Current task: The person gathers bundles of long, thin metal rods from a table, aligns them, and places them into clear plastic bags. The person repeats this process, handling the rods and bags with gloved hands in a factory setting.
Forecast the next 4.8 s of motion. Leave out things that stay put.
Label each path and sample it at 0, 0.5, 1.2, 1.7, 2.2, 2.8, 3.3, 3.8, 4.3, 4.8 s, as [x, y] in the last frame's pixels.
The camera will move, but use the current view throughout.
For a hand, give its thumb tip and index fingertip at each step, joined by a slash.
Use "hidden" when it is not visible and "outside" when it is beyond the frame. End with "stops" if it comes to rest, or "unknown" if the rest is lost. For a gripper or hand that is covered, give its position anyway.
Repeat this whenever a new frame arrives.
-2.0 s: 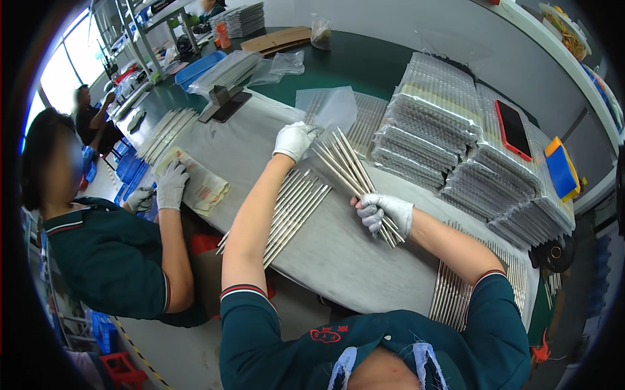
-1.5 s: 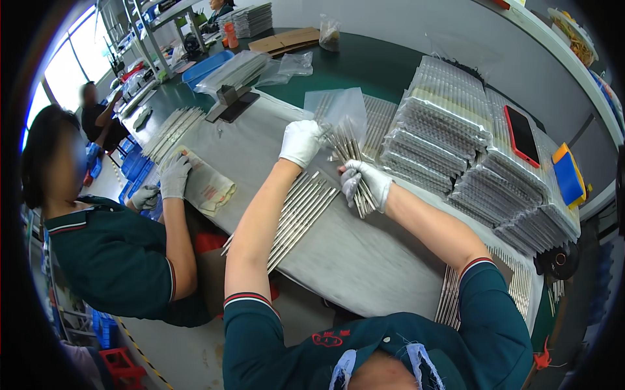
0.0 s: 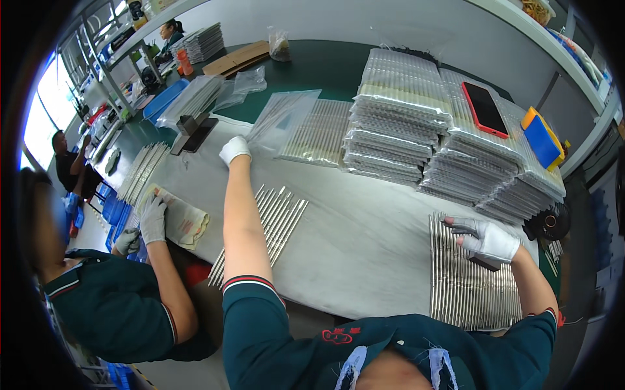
bundle of metal rods: [273, 121] [272, 120] [270, 114] [264, 110] [252, 118] [259, 124] [268, 132] stops
clear plastic bag: [283, 121] [280, 121] [279, 119] [270, 112] [261, 119] [273, 126] stops
gray-brown sanding block: [485, 261] [485, 261] [485, 261] [485, 261] [485, 261] [485, 261] [483, 252] [521, 253] [521, 261] [521, 271]
left hand: [244, 142]/[244, 144] [300, 138]/[285, 133] [263, 133]/[256, 120] [247, 123]/[239, 133] [242, 148]/[229, 135] [393, 251]/[449, 244] unknown
right hand: [459, 243]/[449, 223] [462, 266]/[453, 247] [463, 265]/[457, 252] [459, 269]/[454, 255] [453, 281]/[446, 262] [465, 344]/[453, 323] [476, 281]/[484, 240] [516, 269]/[525, 246] [511, 302]/[516, 270] [467, 132]/[463, 107]

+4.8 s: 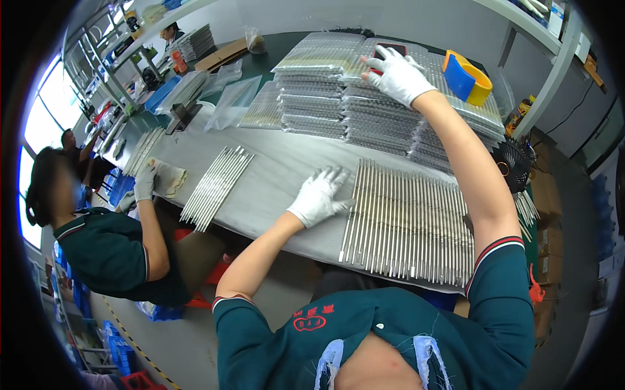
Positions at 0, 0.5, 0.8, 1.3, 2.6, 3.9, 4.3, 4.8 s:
bundle of metal rods: [228, 105] [223, 105] [228, 100] [217, 106] hidden [347, 60] [336, 66] [343, 68]
clear plastic bag: [234, 102] [231, 104] [234, 99] [215, 95] [391, 44] [356, 59] [345, 66] [354, 77]
phone in red case: [390, 54] [395, 55] [425, 60] [424, 60] [422, 71] stops
left hand: [346, 201]/[341, 170] [230, 132]/[222, 120] [224, 118]/[223, 116] [185, 80]/[184, 83] [379, 36]/[380, 28] [316, 71]/[319, 81] [311, 74]/[320, 86] [393, 234]/[391, 202]
right hand: [361, 81]/[364, 63] [392, 68]/[396, 65] [408, 72]/[418, 68] [403, 75]/[414, 64] [344, 28]/[332, 33] [353, 85]/[340, 74] [368, 97]/[356, 79] [405, 260]/[404, 229]

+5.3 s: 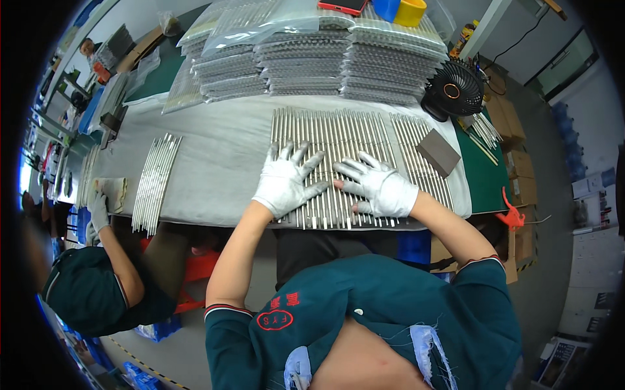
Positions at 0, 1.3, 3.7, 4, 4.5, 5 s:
clear plastic bag: hidden hidden [297, 237] [241, 126] [296, 153] [277, 164]
bundle of metal rods: [317, 168] [285, 171] stops
left hand: [324, 186]/[318, 152] [265, 173]/[266, 147] [294, 284]/[272, 249] [216, 127]/[187, 114] [295, 192]/[306, 177] [300, 228]/[289, 200]
right hand: [354, 210]/[337, 181] [526, 302]/[523, 306] [297, 222]/[304, 207] [268, 85]/[273, 84] [330, 216]/[320, 211] [295, 209]/[301, 205]

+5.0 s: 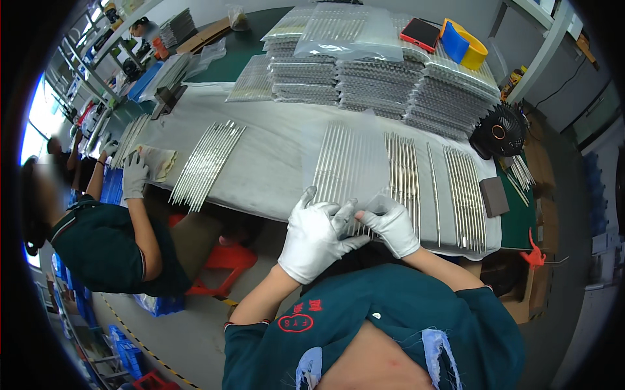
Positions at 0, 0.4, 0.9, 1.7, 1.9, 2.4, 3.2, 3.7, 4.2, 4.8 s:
clear plastic bag: [344, 171] [334, 189] [256, 140] [257, 147] stops
bundle of metal rods: [350, 177] [350, 177] [350, 177] [360, 178] [357, 185] [362, 191] [371, 210] [370, 208] [418, 153] [372, 130]
left hand: [356, 232]/[353, 203] [328, 216]/[325, 203] [224, 154]/[231, 137] [343, 167]/[331, 147] [355, 130]/[355, 118] [370, 139]/[366, 128] [320, 227]/[337, 194] [348, 222]/[372, 209] [421, 162]/[425, 135] [386, 123]/[380, 105]
right hand: [355, 213]/[359, 211] [342, 228]/[354, 233] [364, 230]/[359, 196] [388, 178]/[384, 152] [365, 147]/[367, 131] [371, 140]/[376, 131] [409, 260]/[411, 213] [400, 231]/[389, 206] [428, 160]/[391, 137] [358, 159]/[352, 143]

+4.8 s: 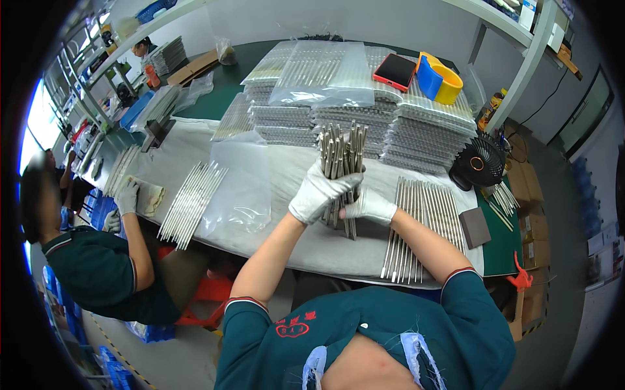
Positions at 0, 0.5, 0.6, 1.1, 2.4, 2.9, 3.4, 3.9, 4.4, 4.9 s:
bundle of metal rods: [342, 178] [341, 187] [343, 188] [348, 220] [366, 210] [349, 197] [354, 181] [365, 247] [363, 253] [364, 247]
left hand: [357, 169]/[352, 151] [362, 203]/[356, 182] [361, 201]/[354, 182] [360, 236]/[363, 217] [360, 232]/[389, 214] [376, 203]/[349, 139] [377, 190]/[366, 162] [374, 265]/[380, 232] [371, 271]/[377, 241] [373, 262]/[379, 233]
right hand: [331, 204]/[327, 187] [331, 232]/[323, 212] [329, 233]/[320, 211] [341, 249]/[320, 223] [359, 179]/[343, 170] [326, 211]/[320, 177] [329, 207]/[332, 180] [342, 244]/[337, 233] [342, 249]/[337, 229] [339, 237]/[334, 227]

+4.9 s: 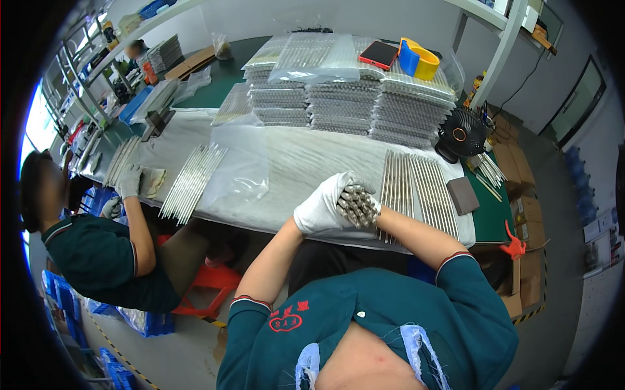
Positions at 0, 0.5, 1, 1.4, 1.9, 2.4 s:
clear plastic bag: [238, 163] [238, 163] [238, 163] [241, 163] [276, 158] [315, 179]
bundle of metal rods: [356, 205] [337, 146] [332, 163] [350, 200] [331, 220] [311, 199]
left hand: [365, 217]/[369, 189] [356, 151]/[350, 129] [334, 137]/[321, 138] [236, 197]/[236, 168] [293, 173]/[291, 168] [354, 223]/[357, 218]
right hand: [334, 202]/[328, 192] [317, 182]/[321, 152] [324, 173]/[322, 174] [348, 200]/[339, 203] [334, 234]/[325, 235] [303, 202]/[303, 206]

